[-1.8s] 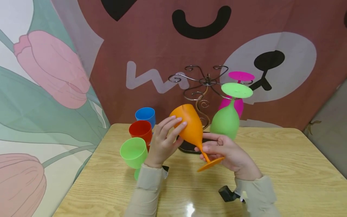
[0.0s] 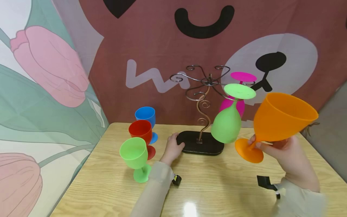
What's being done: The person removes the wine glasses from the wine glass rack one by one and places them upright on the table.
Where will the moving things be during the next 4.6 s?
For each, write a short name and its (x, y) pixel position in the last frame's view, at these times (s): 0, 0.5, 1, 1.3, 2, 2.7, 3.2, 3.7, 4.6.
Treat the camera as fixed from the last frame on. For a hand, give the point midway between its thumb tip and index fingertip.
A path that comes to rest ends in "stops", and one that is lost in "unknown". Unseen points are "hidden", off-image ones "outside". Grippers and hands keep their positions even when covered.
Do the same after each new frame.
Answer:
orange plastic wine glass: (273, 127) (275, 116) (276, 122) (274, 123) (271, 126) (273, 126) stops
right hand: (258, 137) (267, 124) (272, 129) (274, 130) (272, 134) (273, 135) (272, 135) (267, 138) (250, 123)

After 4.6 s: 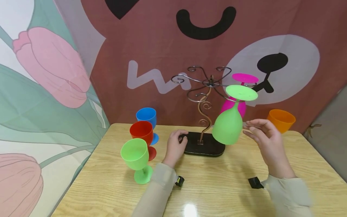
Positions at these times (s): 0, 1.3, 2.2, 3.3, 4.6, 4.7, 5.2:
left hand: (188, 135) (218, 132) (218, 134) (217, 131) (216, 129) stops
right hand: (251, 125) (240, 127) (242, 128) (239, 126) (241, 128) stops

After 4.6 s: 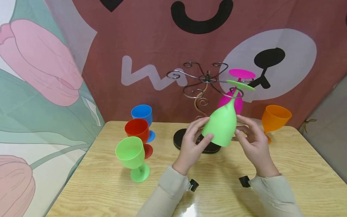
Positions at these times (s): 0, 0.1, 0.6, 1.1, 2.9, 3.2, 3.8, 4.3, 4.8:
green plastic wine glass: (224, 118) (223, 118) (225, 121) (228, 127) (232, 148) (237, 140) (261, 131) (283, 133) (288, 136)
left hand: (213, 126) (213, 126) (215, 126) (220, 130) (219, 135) (212, 132) (185, 128) (181, 134) (177, 138)

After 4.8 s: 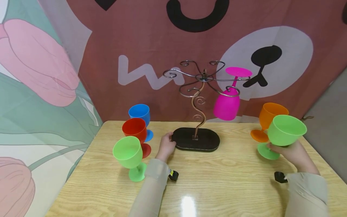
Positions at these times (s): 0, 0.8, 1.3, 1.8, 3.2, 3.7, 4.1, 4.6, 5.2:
green plastic wine glass: (281, 135) (281, 138) (287, 141) (292, 144) stops
left hand: (175, 137) (175, 137) (175, 137) (175, 137) (191, 131) (208, 127) (215, 114) (220, 108) (221, 109)

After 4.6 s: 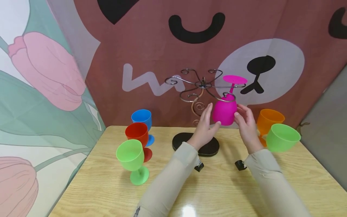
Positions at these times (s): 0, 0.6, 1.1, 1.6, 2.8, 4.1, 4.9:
pink plastic wine glass: (227, 105) (227, 106) (230, 107) (233, 106) (227, 107) (227, 107) (227, 115)
left hand: (218, 113) (220, 114) (222, 115) (225, 115) (220, 117) (219, 115) (218, 123)
right hand: (239, 108) (239, 110) (241, 110) (245, 110) (239, 110) (238, 113) (238, 121)

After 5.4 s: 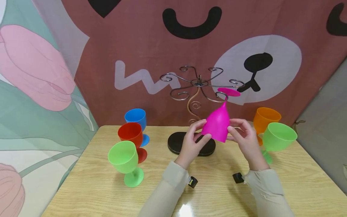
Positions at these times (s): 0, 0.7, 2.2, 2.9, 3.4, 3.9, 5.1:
pink plastic wine glass: (219, 119) (215, 122) (191, 205) (191, 205) (191, 205) (182, 207) hidden
left hand: (211, 127) (207, 128) (218, 149) (207, 145) (203, 141) (202, 141) unknown
right hand: (231, 124) (227, 127) (205, 141) (208, 158) (191, 186) (183, 199) unknown

